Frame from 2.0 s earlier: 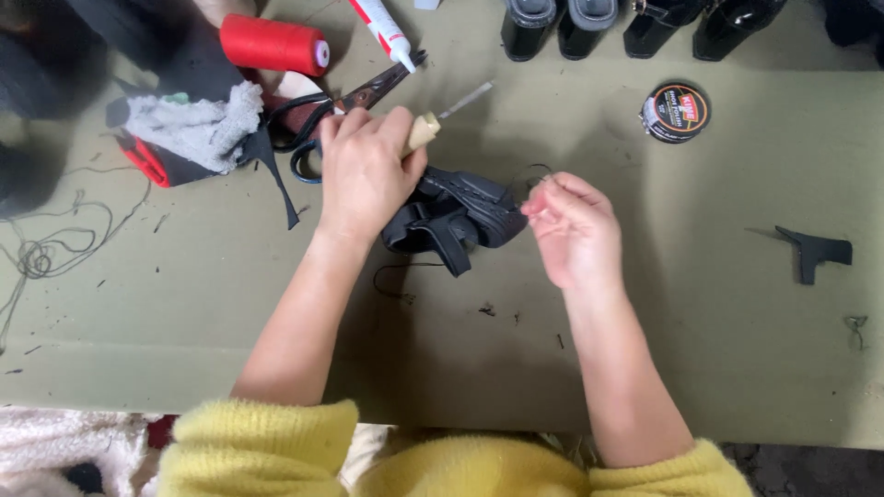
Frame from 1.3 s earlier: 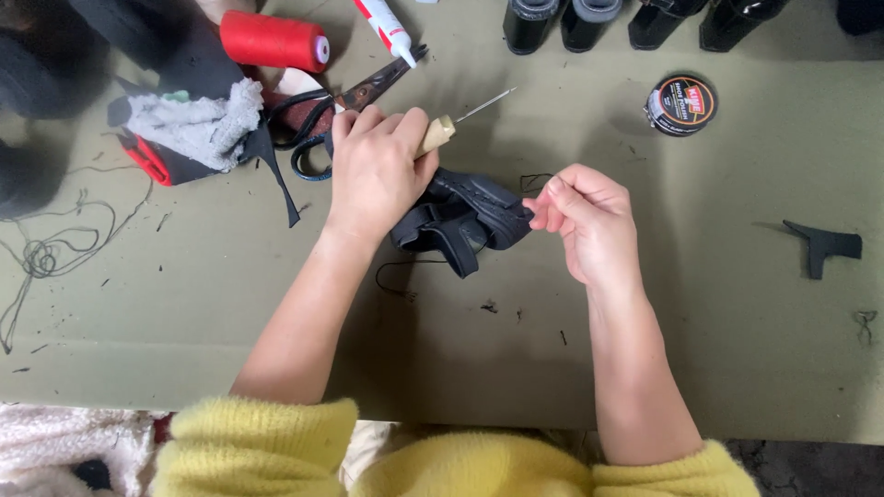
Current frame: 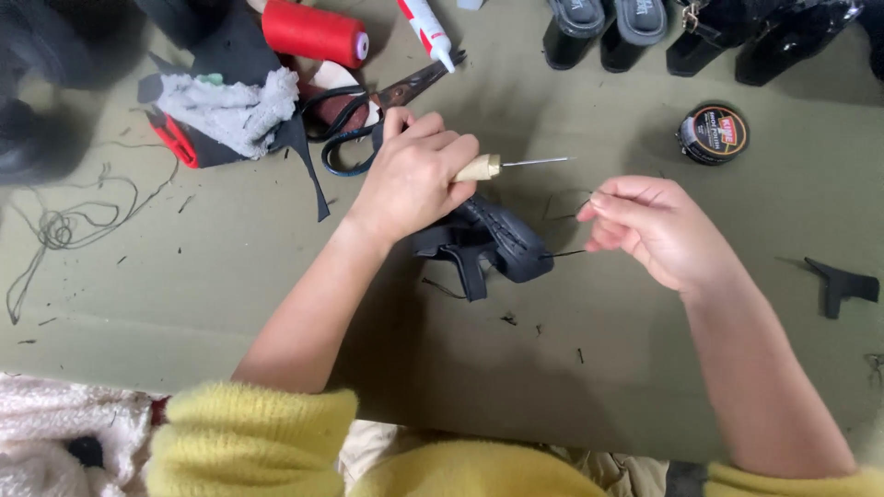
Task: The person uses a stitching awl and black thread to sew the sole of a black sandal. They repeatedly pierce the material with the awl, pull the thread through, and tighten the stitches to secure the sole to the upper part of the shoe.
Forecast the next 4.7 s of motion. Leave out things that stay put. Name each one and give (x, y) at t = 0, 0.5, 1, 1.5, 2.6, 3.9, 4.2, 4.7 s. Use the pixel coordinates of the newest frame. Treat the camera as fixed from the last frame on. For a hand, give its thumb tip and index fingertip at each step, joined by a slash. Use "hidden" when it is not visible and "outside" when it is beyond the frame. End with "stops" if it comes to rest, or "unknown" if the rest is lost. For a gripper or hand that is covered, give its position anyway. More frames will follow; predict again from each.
black sandal: (459, 229) (463, 229) (467, 228) (470, 223) (470, 216) (479, 185) stops
wooden-handled stitching awl: (490, 166) (491, 162) (495, 153) (492, 152) (485, 144) (492, 279) (489, 286) (495, 272)
black stitching thread: (573, 250) (624, 234) (692, 328) (700, 337) (742, 286) stops
left hand: (460, 162)/(452, 169) (454, 162)/(451, 168) (456, 153)/(454, 163) (460, 154)/(452, 164) (459, 151)/(449, 160) (491, 285)/(486, 276) (491, 281)/(495, 274) (490, 276)/(483, 270)
right hand: (593, 201)/(586, 221) (739, 205)/(719, 201) (849, 340)/(832, 343) (862, 381)/(840, 365) (547, 257)/(551, 224) (537, 223)/(565, 204) stops

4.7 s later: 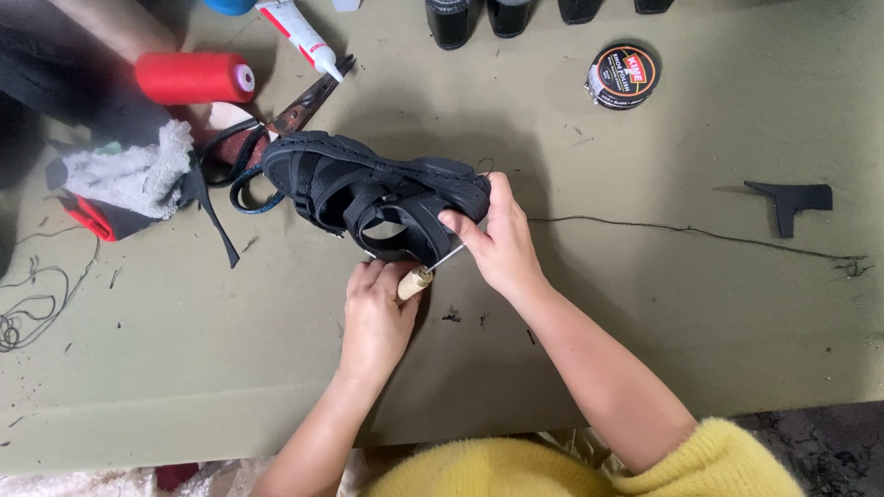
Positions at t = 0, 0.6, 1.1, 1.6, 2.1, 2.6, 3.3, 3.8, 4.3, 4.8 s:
black sandal: (376, 193) (372, 193) (368, 195) (365, 201) (361, 197) (362, 199) (358, 209) stops
wooden-handled stitching awl: (421, 276) (418, 296) (425, 335) (374, 334) (398, 390) (398, 410) (411, 302) (411, 310) (414, 317) (412, 321)
left hand: (417, 281)/(408, 277) (409, 309)/(410, 301) (442, 318)/(430, 319) (412, 302)/(410, 331) (423, 358)/(418, 370) (417, 383)/(415, 398) (411, 320)/(413, 292) (404, 331)/(422, 303) (403, 332)/(417, 304) (399, 337)/(414, 310)
right hand: (445, 217)/(472, 194) (441, 223)/(471, 197) (454, 237)/(469, 186) (443, 237)/(462, 186) (435, 217)/(470, 192) (436, 219)/(470, 192) (430, 229)/(464, 196) stops

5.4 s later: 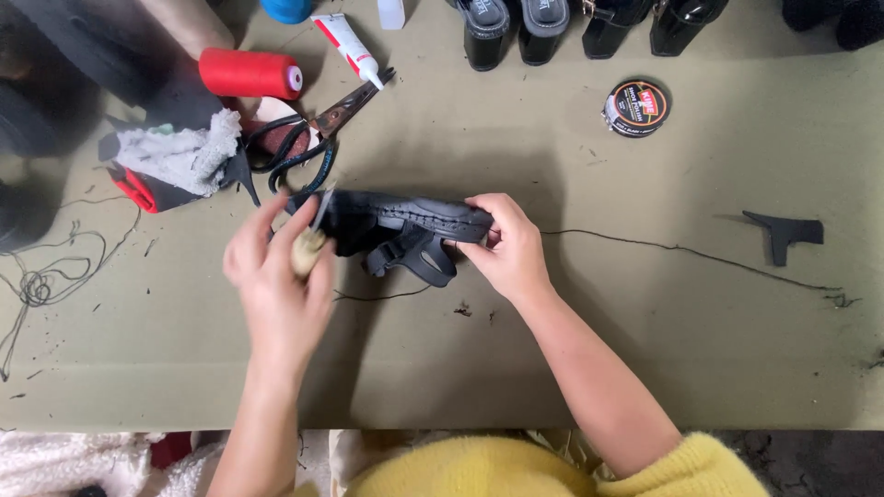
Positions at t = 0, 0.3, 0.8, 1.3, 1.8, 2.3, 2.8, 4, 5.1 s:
black sandal: (389, 228) (399, 230) (395, 226) (401, 225) (400, 217) (398, 190) (395, 206) (413, 231) (413, 234)
wooden-handled stitching awl: (312, 240) (343, 194) (342, 189) (353, 190) (350, 181) (351, 123) (346, 141) (389, 293) (416, 290)
black stitching thread: (668, 247) (668, 247) (669, 248) (670, 248) (670, 249) (623, 241) stops
left hand: (322, 244)/(311, 205) (362, 198)/(350, 192) (360, 197)/(349, 194) (369, 199)/(354, 199) (366, 189)/(351, 191) (367, 144)/(348, 153) (364, 159)/(350, 157) (391, 317)/(376, 299) (405, 297)/(365, 296)
right hand: (456, 236)/(466, 205) (474, 245)/(484, 204) (508, 225)/(516, 224) (507, 227)/(512, 230) (523, 210)/(531, 206) (561, 196)/(572, 172) (460, 251)/(481, 172) (514, 266)/(515, 263) (427, 247)/(448, 242)

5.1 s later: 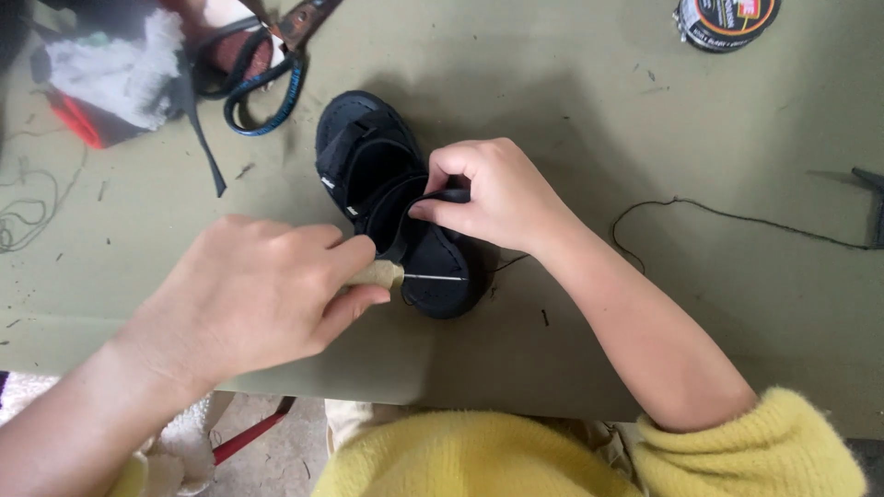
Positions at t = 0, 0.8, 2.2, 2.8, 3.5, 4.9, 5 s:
black sandal: (389, 200) (401, 190) (406, 201) (395, 220) (402, 227) (401, 220) (400, 219)
wooden-handled stitching awl: (391, 275) (404, 268) (428, 264) (407, 258) (416, 270) (425, 266) (424, 266)
left hand: (376, 284)/(324, 282) (389, 276)/(342, 274) (404, 275)/(362, 274) (386, 287)/(332, 288) (405, 294)/(349, 313) (377, 242)/(364, 285) (368, 244)/(365, 287)
right hand: (413, 211)/(440, 206) (419, 211)/(444, 201) (436, 411)/(453, 307) (429, 396)/(456, 297) stops

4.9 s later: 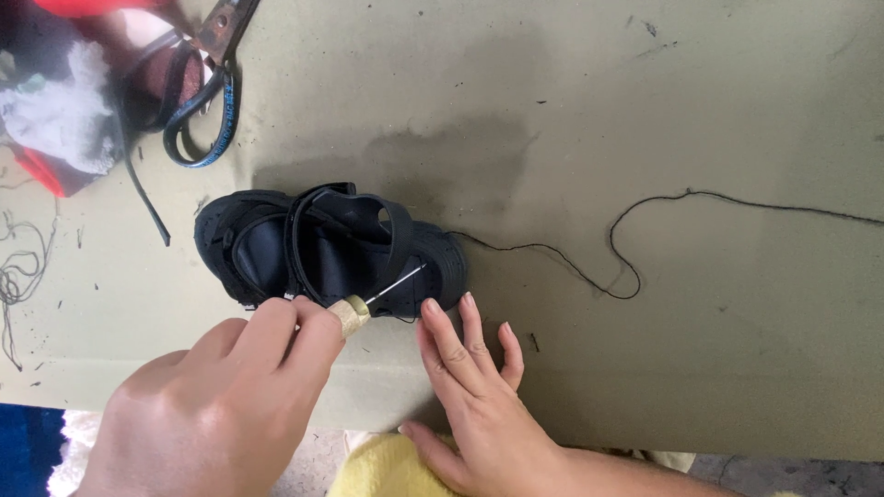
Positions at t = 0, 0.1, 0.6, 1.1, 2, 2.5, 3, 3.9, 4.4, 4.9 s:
black sandal: (329, 254) (328, 253) (327, 252) (330, 247) (330, 244) (325, 241) (310, 234) (307, 228) (300, 227) (319, 227)
wooden-handled stitching awl: (355, 311) (355, 310) (358, 307) (346, 311) (366, 300) (374, 288) (382, 283) (380, 281) (378, 285) (374, 277)
left hand: (291, 293)/(278, 347) (280, 296)/(280, 348) (281, 298)/(288, 341) (331, 334)/(306, 290) (339, 314)/(315, 312) (361, 305)/(336, 263) (376, 297)/(347, 261) (374, 307)/(351, 257) (374, 309)/(349, 283) (369, 303)/(361, 262)
right hand: (408, 425)/(421, 326) (408, 425)/(421, 326) (407, 427)/(422, 325) (410, 428)/(417, 326) (440, 406)/(432, 344) (426, 405)/(438, 302) (422, 403)/(432, 312) (433, 375)/(428, 308) (438, 367)/(426, 309) (443, 383)/(428, 309)

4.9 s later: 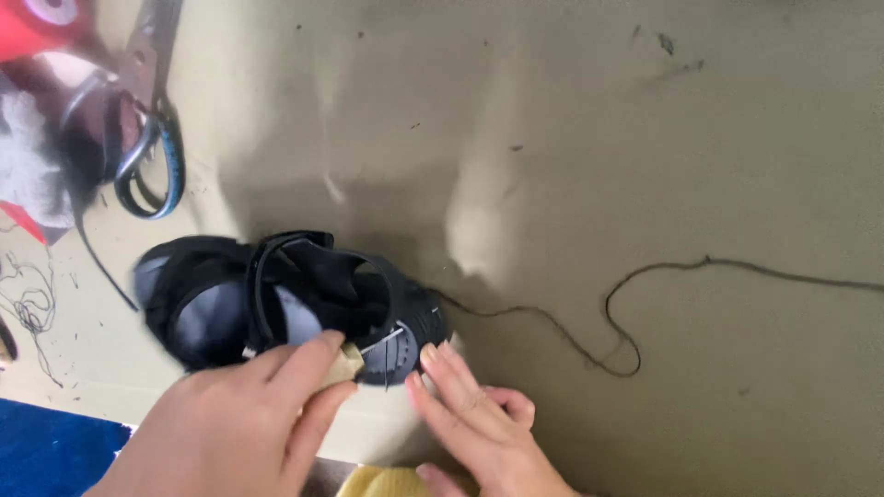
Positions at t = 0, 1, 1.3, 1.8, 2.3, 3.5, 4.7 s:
black sandal: (287, 304) (262, 441) (267, 442) (349, 382) (360, 364) (347, 353) (254, 310)
wooden-handled stitching awl: (351, 358) outside outside (407, 451) (402, 398) (412, 396) (338, 377)
left hand: (345, 393)/(337, 338) outside outside (368, 470)/(339, 480) (375, 447)/(342, 450) (413, 426)/(367, 411) (336, 399)/(293, 417)
right hand: (434, 459)/(413, 387) outside/(354, 477) outside outside/(473, 455) outside/(481, 440) (499, 460)/(470, 402) (396, 459)/(389, 384)

